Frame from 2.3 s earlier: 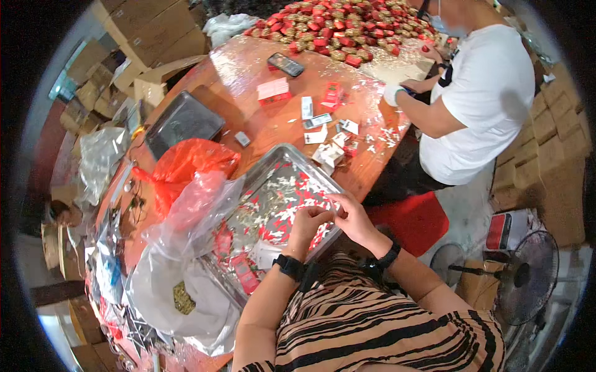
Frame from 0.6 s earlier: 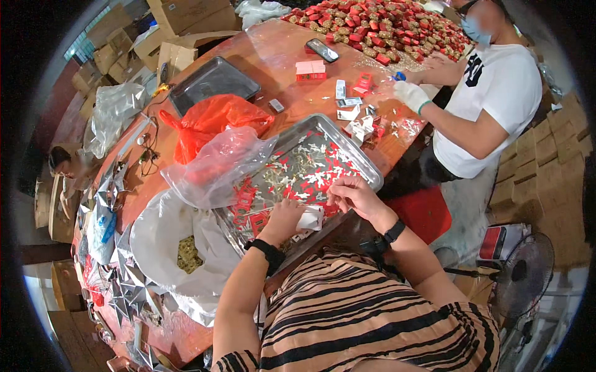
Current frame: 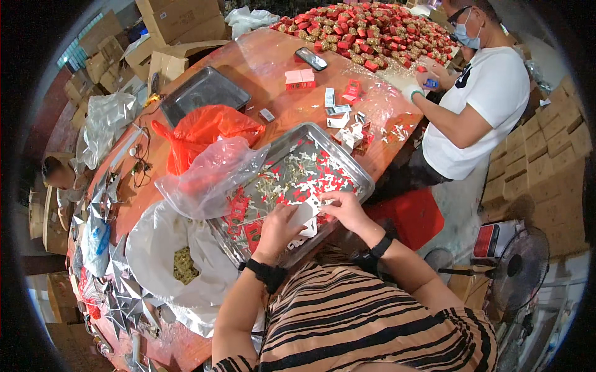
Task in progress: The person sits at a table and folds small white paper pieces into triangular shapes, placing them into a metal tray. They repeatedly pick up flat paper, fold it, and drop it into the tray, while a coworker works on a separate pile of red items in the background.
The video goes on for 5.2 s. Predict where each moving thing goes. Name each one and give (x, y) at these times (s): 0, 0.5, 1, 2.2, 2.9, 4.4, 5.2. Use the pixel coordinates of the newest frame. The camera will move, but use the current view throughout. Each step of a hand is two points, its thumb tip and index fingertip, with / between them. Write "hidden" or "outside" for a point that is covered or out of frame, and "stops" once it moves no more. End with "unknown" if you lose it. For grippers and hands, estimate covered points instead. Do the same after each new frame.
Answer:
red and white paper tag: (305, 212) (309, 208) (317, 206) (326, 198) (336, 186) (345, 181) (374, 144)
left hand: (302, 227)/(297, 207) (310, 221)/(304, 200) (307, 213)/(311, 200) (318, 201)/(320, 193) (322, 197)/(322, 193) (333, 187)/(330, 193) (286, 200)/(286, 197)
right hand: (321, 208)/(319, 201) (319, 204)/(321, 189) (326, 203)/(320, 182) (339, 198)/(338, 186) (340, 193)/(341, 180) (348, 182)/(343, 186) (373, 150)/(374, 151)

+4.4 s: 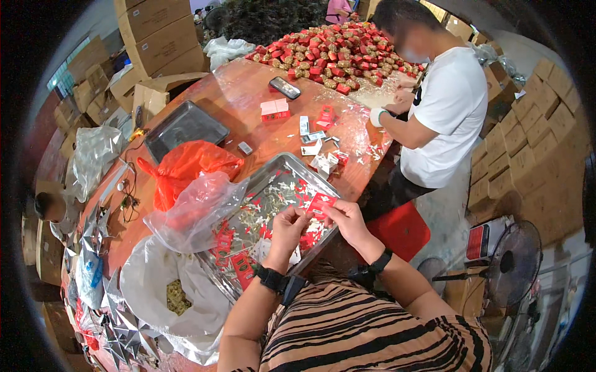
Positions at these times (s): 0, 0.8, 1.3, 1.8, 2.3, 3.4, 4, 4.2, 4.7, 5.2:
red and white paper tag: (321, 206) (351, 167) (328, 160) hidden hidden hidden hidden hidden hidden hidden
red and white paper tag: hidden hidden (287, 251) (280, 248) (272, 226) (295, 233) (296, 234) (292, 234) (309, 215) (349, 178)
left hand: (311, 214)/(308, 220) (268, 230)/(268, 226) (277, 264)/(278, 248) (276, 265)/(268, 247) (278, 244)/(269, 231) (297, 247)/(284, 230) (290, 231)/(289, 221) (285, 228)/(291, 221) (303, 226)/(295, 230) (286, 246)/(280, 241)
right hand: (324, 208)/(320, 212) (350, 172)/(351, 174) (331, 195)/(332, 193) (293, 191)/(294, 193) (300, 196)/(302, 197) (296, 218)/(296, 209) (300, 244)/(302, 233) (302, 238)/(304, 231) (309, 227)/(307, 224) (346, 183)/(346, 183)

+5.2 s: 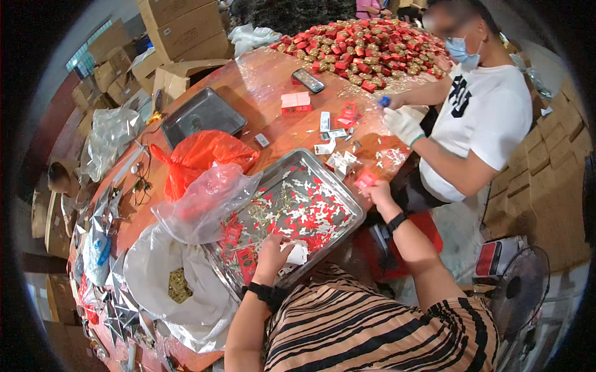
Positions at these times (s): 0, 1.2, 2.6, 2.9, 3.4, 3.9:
red and white paper tag: (365, 180) (353, 168) stops
red and white paper tag: (296, 252) (289, 229) (285, 222) (285, 229) (284, 234) (307, 217)
left hand: (293, 246)/(287, 240) (290, 248)/(278, 232) (284, 242)/(273, 226) (280, 235)/(275, 224) (279, 227)/(282, 219) (300, 226)/(295, 230)
right hand: (361, 186)/(362, 186) (306, 208)/(307, 213) (290, 221)/(290, 214) (290, 227)/(287, 220) (298, 240)/(289, 231) (308, 228)/(303, 225)

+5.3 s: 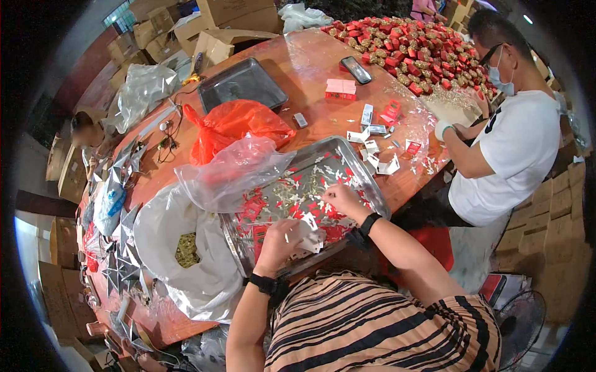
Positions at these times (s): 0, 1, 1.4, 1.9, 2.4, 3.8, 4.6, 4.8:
red and white paper tag: (303, 228) (303, 216) (304, 207) (319, 199) (329, 196) (348, 187) (348, 208) (348, 210)
left hand: (300, 240)/(297, 222) (296, 229)/(293, 208) (302, 223)/(293, 203) (316, 216)/(308, 196) (321, 212)/(319, 194) (314, 214)/(311, 206) (330, 198)/(340, 191) (333, 200)/(340, 192)
right hand: (323, 199)/(327, 201) (322, 204)/(325, 204) (325, 207)/(328, 207) (329, 195)/(333, 193) (337, 201)/(338, 201) (345, 194)/(344, 189) (348, 220)/(347, 200) (350, 224)/(346, 202)

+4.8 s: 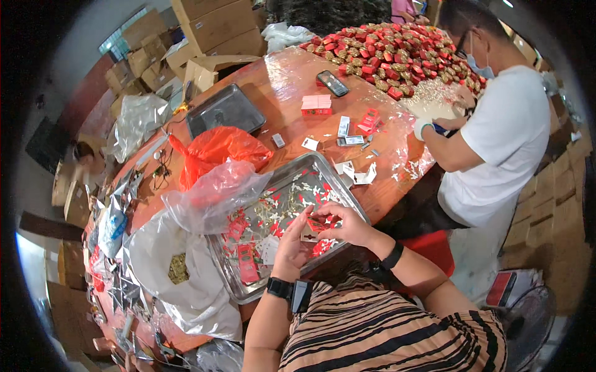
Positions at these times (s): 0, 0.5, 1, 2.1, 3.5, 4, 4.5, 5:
red and white paper tag: (319, 224) (310, 227) (294, 227) (278, 238) (368, 157) stops
red and white paper tag: hidden hidden hidden (295, 200) (282, 196) (300, 206) (291, 199) (294, 200)
left hand: (301, 216)/(311, 207) (303, 213)/(311, 205) (298, 226)/(296, 213) (273, 229)/(283, 235) (281, 262)/(283, 246) (268, 210)/(265, 214) (260, 209)/(267, 208) (278, 215)/(280, 199)
right hand: (320, 238)/(315, 216) (321, 233)/(313, 212) (304, 232)/(295, 220) (282, 242)/(285, 234) (293, 196)/(290, 188) (309, 204)/(303, 197) (296, 204)/(291, 196) (299, 209)/(295, 197)

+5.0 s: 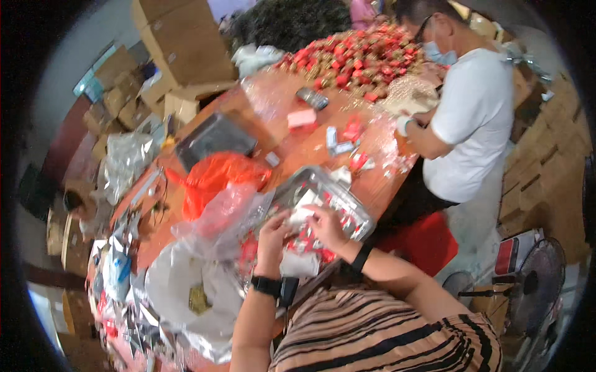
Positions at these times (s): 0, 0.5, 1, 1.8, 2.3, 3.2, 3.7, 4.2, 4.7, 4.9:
red and white paper tag: (303, 210) (305, 212) (310, 212) (370, 150) (370, 150) (370, 150) (370, 150) hidden hidden hidden
red and white paper tag: hidden hidden hidden (304, 263) (305, 261) (287, 232) (301, 248) (294, 240) (299, 233) (299, 232)
left hand: (291, 226)/(290, 212) (291, 216)/(293, 210) (304, 213)/(305, 211) (302, 261)/(297, 247) (300, 272)/(297, 260) (290, 247)/(292, 239) (297, 253)/(301, 246) (295, 257)/(295, 247) (299, 249)/(300, 239) (298, 246)/(302, 239)
right hand: (309, 217)/(304, 207) (305, 227)/(300, 211) (313, 216)/(309, 205) (366, 167)/(366, 167) (305, 213)/(305, 214) (298, 221)/(296, 222) (298, 234)/(302, 235) (308, 249)/(310, 248) (315, 238)/(316, 237) (312, 234)/(313, 235)

